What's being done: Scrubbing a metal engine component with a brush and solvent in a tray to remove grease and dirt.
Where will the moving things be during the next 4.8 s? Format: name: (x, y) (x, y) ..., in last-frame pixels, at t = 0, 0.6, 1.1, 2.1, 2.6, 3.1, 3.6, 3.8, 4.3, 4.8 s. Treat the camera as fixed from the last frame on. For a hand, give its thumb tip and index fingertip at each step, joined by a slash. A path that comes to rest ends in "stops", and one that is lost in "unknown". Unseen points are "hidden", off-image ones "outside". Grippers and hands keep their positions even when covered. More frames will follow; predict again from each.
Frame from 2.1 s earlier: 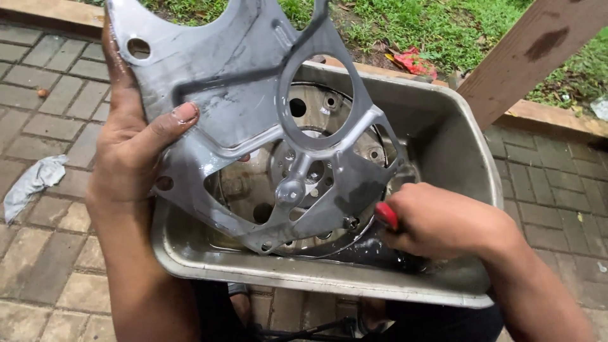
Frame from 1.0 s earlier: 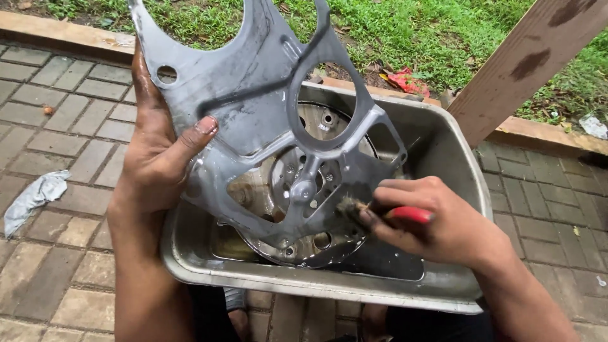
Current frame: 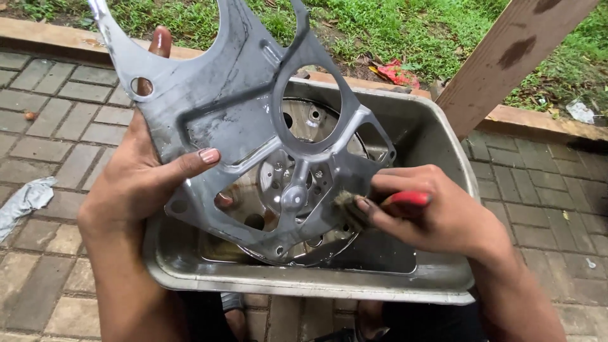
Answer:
paintbrush with red-tipped wooden handle: (380, 205) (379, 204) (372, 207) (378, 204) (384, 188) (383, 200) (376, 210) (384, 202) (376, 218) (335, 245)
left hand: (211, 156)/(182, 90) (218, 145)/(154, 34) (216, 148)/(173, 79) (215, 151)/(181, 76) (217, 148)/(159, 43) (219, 148)/(161, 38) (215, 151)/(165, 51) (216, 149)/(159, 40) (213, 150)/(180, 77) (217, 148)/(179, 63)
right hand: (360, 206)/(393, 213) (355, 209)/(384, 216) (355, 212)/(382, 218) (358, 213)/(378, 219) (367, 194)/(385, 200) (371, 204)/(402, 204) (359, 218)/(397, 219) (366, 206)/(399, 210) (379, 234)/(395, 230) (330, 264)/(343, 263)

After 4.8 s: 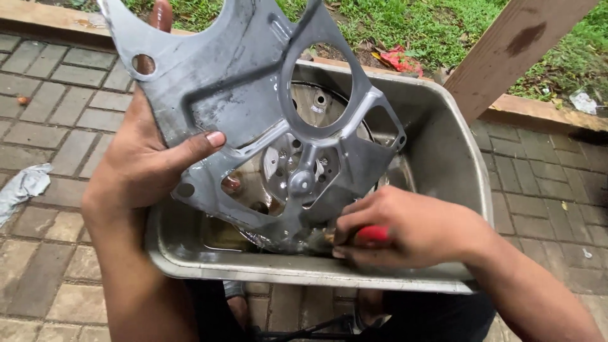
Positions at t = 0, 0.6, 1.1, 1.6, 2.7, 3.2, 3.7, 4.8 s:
gray metal engine plate with cutouts: (269, 112) (265, 114) (260, 114) (259, 117) (271, 125) (270, 126) (276, 126) (280, 124)
paintbrush with red-tipped wooden handle: (344, 237) (354, 237) (317, 269) (325, 237) (288, 254) (296, 244) (297, 157) (409, 193)
left hand: (221, 135)/(179, 44) (221, 133)/(153, 19) (214, 116)/(148, 11) (214, 119)/(153, 17) (222, 128)/(168, 23) (220, 128)/(164, 24) (217, 119)/(167, 23) (219, 114)/(195, 36)
right hand: (339, 256)/(351, 255) (348, 253)/(338, 244) (296, 281)/(315, 273) (324, 271)/(291, 249) (275, 257)/(255, 253) (292, 259)/(266, 257) (263, 178)/(263, 159) (402, 210)/(390, 165)

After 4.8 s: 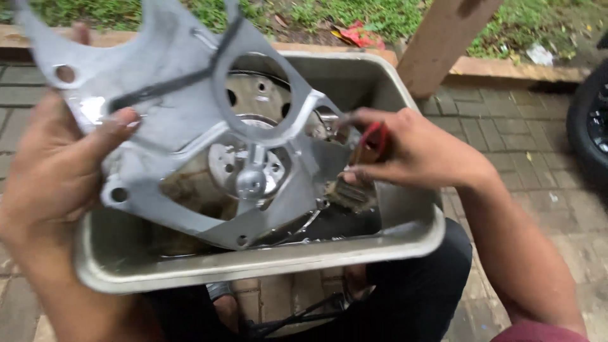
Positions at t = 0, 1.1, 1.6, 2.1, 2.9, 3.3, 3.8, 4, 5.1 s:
gray metal engine plate with cutouts: (207, 114) (209, 119) (207, 119) (199, 128) (194, 131) (202, 129) stops
small dark abrasive pad: hidden hidden (479, 111) (161, 116) (193, 125) (185, 131) (202, 121) (204, 124) (185, 145)
left hand: (132, 114)/(84, 33) (134, 116)/(90, 46) (135, 120)/(87, 39) (120, 115)/(78, 38) (125, 126)/(137, 72) (129, 129)/(132, 62) (132, 130)/(130, 66) (131, 130)/(135, 70) (132, 131)/(137, 76)
right hand: (347, 181)/(331, 139) (416, 213)/(415, 217) (458, 116)/(454, 113) (227, 132)/(184, 115) (194, 116)/(183, 106) (181, 131)/(184, 126) (216, 107)/(199, 104) (199, 125)/(195, 123) (189, 153)/(181, 143)

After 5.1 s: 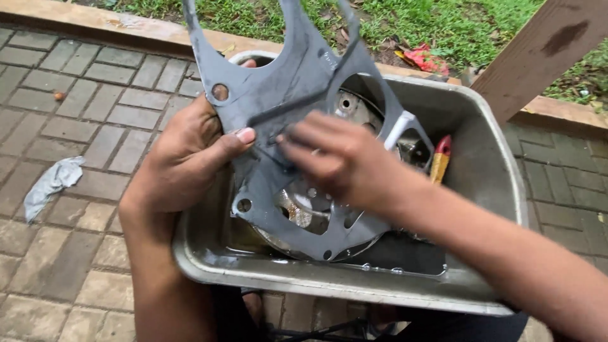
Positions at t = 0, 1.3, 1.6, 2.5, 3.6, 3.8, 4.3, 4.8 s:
small dark abrasive pad: (281, 150) (296, 131) (279, 150) (260, 143) (304, 129) (289, 144) (295, 153) hidden
right hand: (282, 159)/(278, 148) (281, 171)/(299, 122) (294, 158)/(287, 154) (267, 138)/(262, 130) (305, 135)/(308, 122) (292, 148)/(287, 141) (303, 155)/(293, 159) (430, 190)/(408, 188)

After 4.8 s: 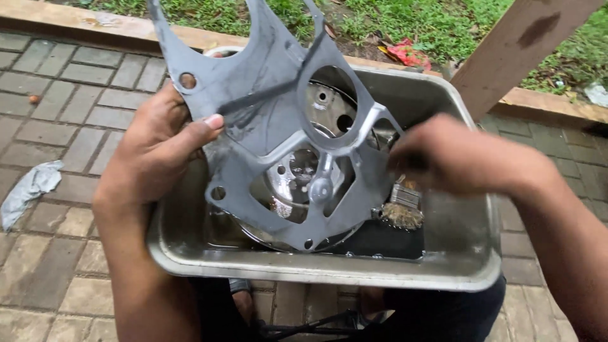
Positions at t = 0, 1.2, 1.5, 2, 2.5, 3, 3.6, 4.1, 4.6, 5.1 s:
paintbrush with red-tipped wooden handle: (409, 181) (429, 189) (409, 203) (402, 199) (308, 78) (305, 98) (353, 51) (325, 137) (306, 172) (346, 229)
left hand: (220, 119)/(230, 72) (221, 122)/(229, 92) (224, 123)/(234, 97) (225, 121)/(236, 92) (204, 116)/(238, 88) (201, 118)/(239, 90) (203, 119)/(236, 91) (200, 112)/(239, 97) (185, 100)/(234, 79) (198, 104)/(236, 90)
right hand: (406, 177)/(385, 176) (455, 183)/(451, 179) (410, 225)/(405, 225) (404, 225)/(387, 207) (287, 101)/(296, 83) (282, 116)/(291, 91) (331, 59)/(342, 45) (321, 164)/(315, 128) (312, 187)/(289, 163) (343, 249)/(369, 249)

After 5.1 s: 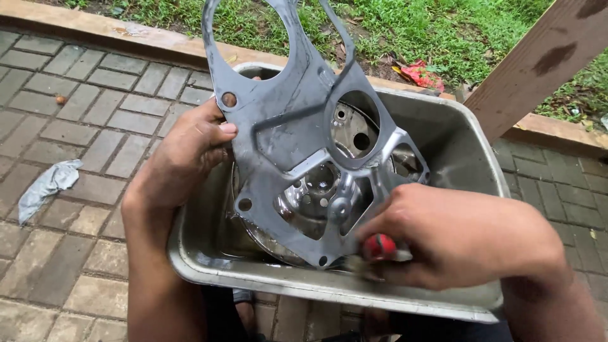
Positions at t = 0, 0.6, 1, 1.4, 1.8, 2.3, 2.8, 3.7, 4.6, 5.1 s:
paintbrush with red-tipped wooden handle: (371, 253) (352, 198) (333, 252) (341, 218) (376, 163) (394, 145) (412, 125) (423, 86) (390, 103) (423, 114)
left hand: (233, 122)/(266, 109) (233, 126)/(271, 95) (224, 118)/(271, 102) (234, 123)/(270, 106) (234, 126)/(268, 110) (236, 132)/(260, 113) (238, 132)/(261, 110) (243, 136)/(263, 113) (244, 140)/(265, 117) (243, 140)/(261, 125)
right hand: (363, 272)/(389, 273) (341, 229)/(321, 202) (335, 262)/(309, 243) (335, 233)/(318, 205) (345, 187)/(346, 163) (368, 158)/(376, 155) (390, 132)/(409, 139) (399, 90)/(407, 82) (389, 114)/(376, 103) (408, 115)/(436, 130)

